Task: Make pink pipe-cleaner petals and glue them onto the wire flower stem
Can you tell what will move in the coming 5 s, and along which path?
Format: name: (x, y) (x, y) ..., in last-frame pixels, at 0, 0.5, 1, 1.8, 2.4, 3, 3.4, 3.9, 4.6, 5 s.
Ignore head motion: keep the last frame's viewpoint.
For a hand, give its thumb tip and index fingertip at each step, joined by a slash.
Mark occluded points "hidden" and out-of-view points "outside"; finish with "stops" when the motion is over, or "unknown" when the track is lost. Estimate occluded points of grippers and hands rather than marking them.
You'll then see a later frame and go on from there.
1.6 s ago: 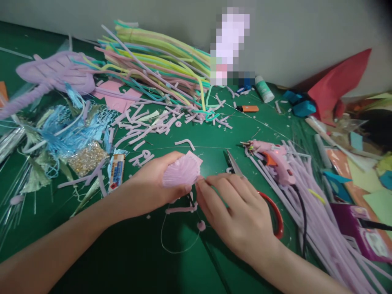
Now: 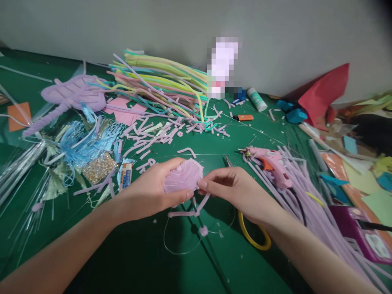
pink pipe-cleaner flower on wire stem: (184, 176) (178, 162) (163, 147) (181, 172) (181, 174) (184, 180) (174, 168) (179, 171) (187, 176) (187, 177)
pink hot glue gun: (271, 163) (271, 163) (271, 163) (271, 163) (271, 163) (271, 163) (271, 163) (274, 159) (256, 163) (254, 166)
left hand: (196, 188)/(188, 163) (182, 157)/(183, 154) (165, 147)/(165, 132) (187, 161)/(184, 153) (189, 161)/(185, 158) (197, 170)/(190, 166) (185, 156)/(183, 154) (185, 159)/(176, 159) (193, 164)/(188, 161) (193, 164)/(188, 166)
right hand: (195, 188)/(198, 193) (226, 161)/(209, 163) unknown

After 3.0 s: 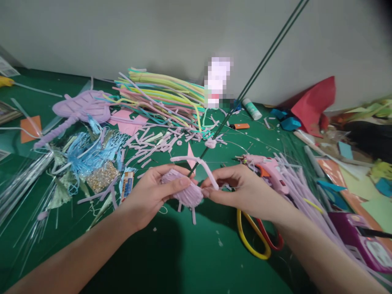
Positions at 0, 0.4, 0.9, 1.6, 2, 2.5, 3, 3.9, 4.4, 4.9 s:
pink pipe-cleaner flower on wire stem: (183, 188) (174, 177) (178, 179) (186, 184) stops
pink hot glue gun: (266, 168) (266, 168) (270, 167) (252, 171) (250, 174) stops
left hand: (195, 179)/(189, 175) (184, 165)/(182, 163) (184, 167)/(176, 168) (192, 173)/(187, 169) (192, 172)/(187, 174) stops
right hand: (203, 192)/(202, 198) (214, 178)/(211, 170) (262, 174)/(277, 184) (239, 183)/(260, 188) (242, 185)/(261, 200) stops

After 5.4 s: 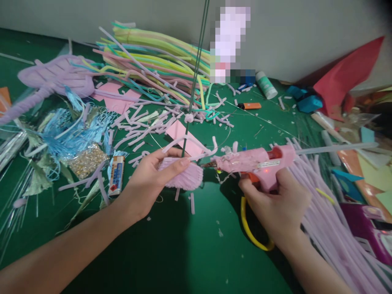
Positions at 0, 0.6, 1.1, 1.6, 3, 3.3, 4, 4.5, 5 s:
pink pipe-cleaner flower on wire stem: (183, 174) (184, 178) (183, 175) (177, 171) (172, 177) (173, 177) (176, 173) (175, 174) (175, 177)
pink hot glue gun: (258, 161) (268, 155) (263, 157) stops
right hand: (248, 175)/(269, 192) (259, 154)/(265, 140) (213, 170)/(207, 172) (207, 174)/(200, 176) (195, 194)/(197, 174) (188, 191)/(198, 175) (201, 168)/(198, 169) (188, 184)/(195, 178) (193, 177)/(196, 185)

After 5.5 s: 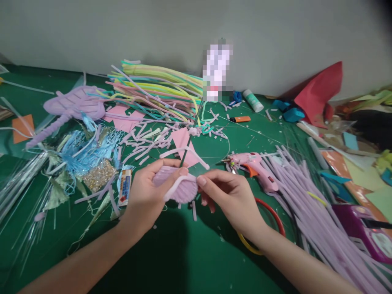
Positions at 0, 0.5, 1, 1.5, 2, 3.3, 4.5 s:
pink pipe-cleaner flower on wire stem: (178, 185) (178, 186) (179, 186) (179, 183) (189, 180) (193, 178) (188, 172)
left hand: (189, 170)/(182, 169) (190, 175)/(187, 171) (193, 172)/(187, 170) (189, 170)/(184, 168) (179, 162)/(188, 165) (186, 168)/(181, 174) (180, 167)/(182, 158)
right hand: (198, 178)/(197, 189) (199, 184)/(198, 192) (197, 182)/(197, 188) (204, 177)/(198, 187) (205, 173)/(204, 180) (212, 171)/(207, 177) (201, 174)/(198, 162)

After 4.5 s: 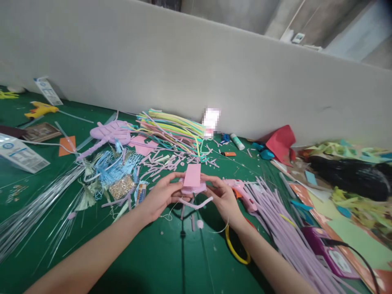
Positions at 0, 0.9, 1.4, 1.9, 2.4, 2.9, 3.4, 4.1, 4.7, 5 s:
pink pipe-cleaner flower on wire stem: (193, 187) (182, 173) (195, 183) (199, 182) (200, 182) (200, 183) (200, 183) (199, 184) (190, 177) (192, 178)
left hand: (188, 182)/(189, 177) (179, 169)/(178, 166) (188, 176)/(190, 172) (194, 190)/(191, 173) (193, 187)/(190, 174) (194, 187)/(190, 176) (194, 188)/(192, 178) (192, 185)/(190, 184) (190, 178)/(187, 175) (190, 175)/(192, 179)
right hand: (203, 188)/(200, 180) (185, 163)/(180, 158) (196, 189)/(199, 170) (199, 189)/(200, 179) (199, 189)/(200, 185) (198, 189)/(199, 186) (198, 190)/(199, 186) (198, 190)/(198, 187) (199, 188)/(198, 185) (200, 186)/(200, 191)

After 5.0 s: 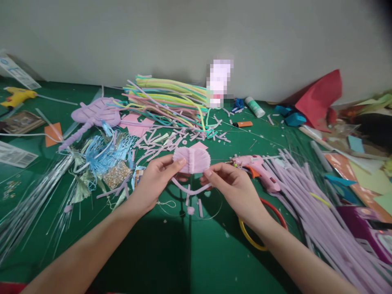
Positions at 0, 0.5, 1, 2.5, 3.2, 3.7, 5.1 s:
pink pipe-cleaner flower on wire stem: (192, 160) (191, 164) (187, 167) (175, 158) (156, 163) (178, 177) (177, 182)
scissors with yellow and red handles: (251, 225) (251, 225) (251, 225) (251, 225) (251, 225) (251, 225) (293, 223)
left hand: (189, 158)/(192, 162) (193, 169)/(193, 164) (191, 170)/(187, 166) (172, 152)/(178, 149) (155, 142)/(172, 144) (189, 175)/(193, 166) (196, 182)/(191, 175)
right hand: (204, 170)/(204, 176) (206, 171)/(207, 179) (199, 167)/(200, 157) (214, 170)/(198, 180) (187, 173)/(188, 183) (213, 177)/(206, 180) (297, 241)/(285, 221)

